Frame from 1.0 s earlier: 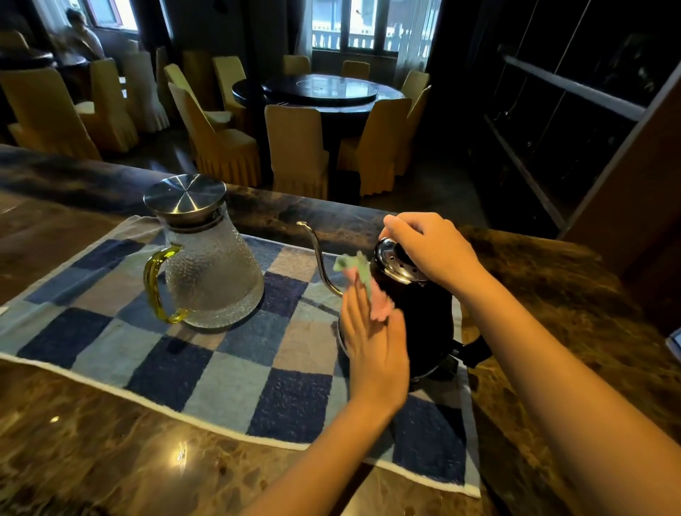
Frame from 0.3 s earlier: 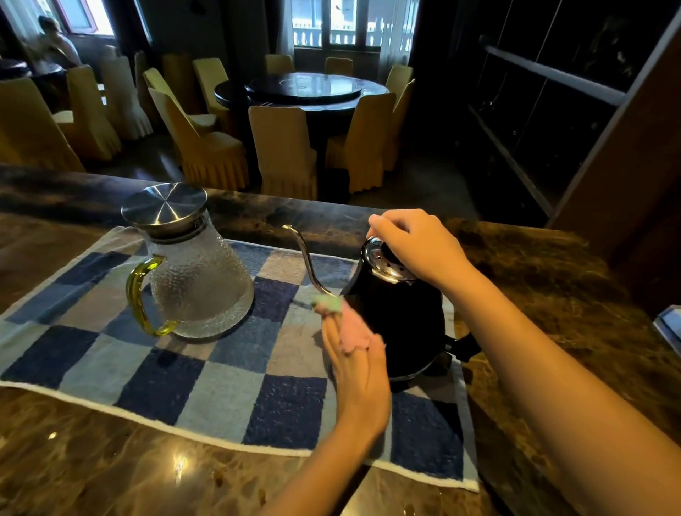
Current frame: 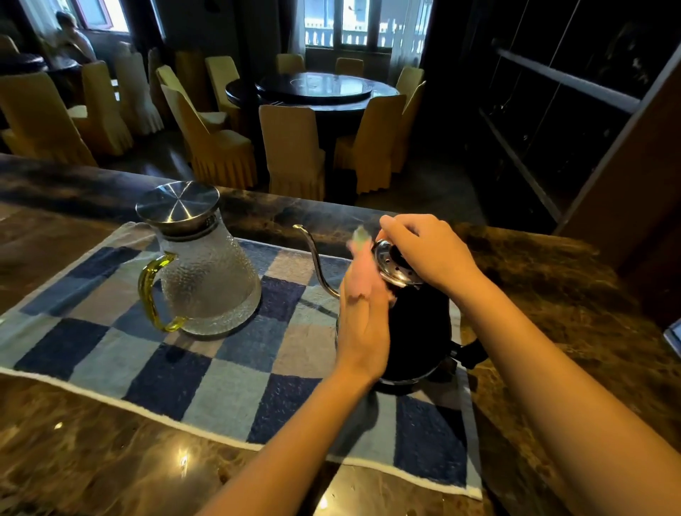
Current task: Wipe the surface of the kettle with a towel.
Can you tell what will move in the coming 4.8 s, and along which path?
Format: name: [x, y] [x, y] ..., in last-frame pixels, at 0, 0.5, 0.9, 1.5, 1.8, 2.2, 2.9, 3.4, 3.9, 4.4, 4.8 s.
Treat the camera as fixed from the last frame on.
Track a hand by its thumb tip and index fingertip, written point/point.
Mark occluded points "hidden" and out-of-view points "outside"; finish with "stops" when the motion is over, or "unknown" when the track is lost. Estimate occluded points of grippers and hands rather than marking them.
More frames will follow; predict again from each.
black gooseneck kettle: [406, 317] [405, 317] [406, 315] [390, 302] [390, 305] [382, 305] [380, 305] [397, 343] [399, 301] stops
pink and green cloth: [363, 268] [357, 260] [352, 327] [344, 265] [345, 279] [328, 322] [317, 314] [435, 280] [434, 291] [439, 320] [424, 308]
left hand: [378, 272]/[371, 249] [364, 253]/[382, 248] [376, 328]/[347, 310] [362, 261]/[360, 244] [370, 275]/[349, 252] [351, 322]/[337, 303] [323, 300]/[340, 302] [446, 239]/[451, 224] [418, 302]/[368, 238] [400, 303]/[370, 235] [404, 307]/[372, 235]
right hand: [381, 211]/[382, 243] [382, 212]/[382, 243] [374, 254]/[369, 244] [378, 244]/[399, 223] [380, 253]/[402, 226] [375, 249]/[406, 225] [373, 249]/[410, 229] [436, 250]/[433, 222] [435, 286]/[433, 273] [449, 266]/[418, 265] [428, 266]/[410, 297]

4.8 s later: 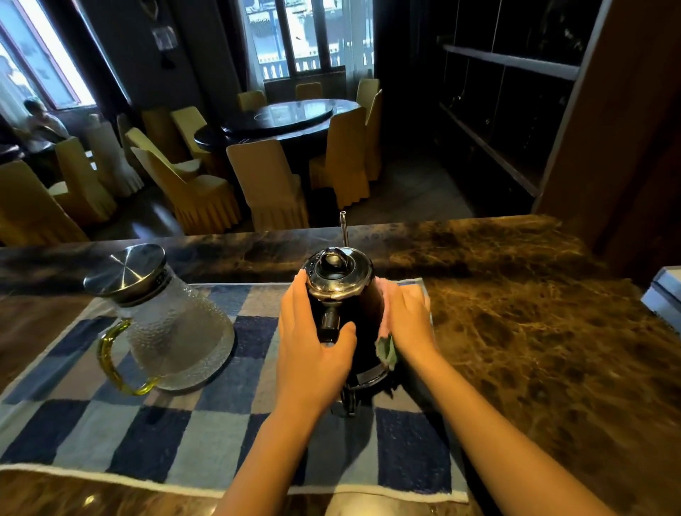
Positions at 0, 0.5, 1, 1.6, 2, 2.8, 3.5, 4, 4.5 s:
pink and green cloth: [385, 317] [394, 346] [380, 290] [374, 291] [367, 318] [414, 338] [469, 322] [512, 318] [555, 452]
left hand: [352, 324]/[310, 262] [353, 325]/[312, 262] [352, 324]/[313, 263] [354, 324]/[313, 265] [351, 324]/[309, 267] [356, 322]/[309, 262] [456, 317]/[468, 287] [466, 291]/[492, 302] [492, 382]/[494, 367]
right hand: [380, 277]/[372, 309] [379, 283]/[359, 286] [378, 274]/[356, 288] [371, 263]/[365, 284] [375, 284]/[371, 253] [410, 308]/[389, 303] [463, 270]/[442, 296] [565, 298]/[561, 294] [586, 393]/[569, 369]

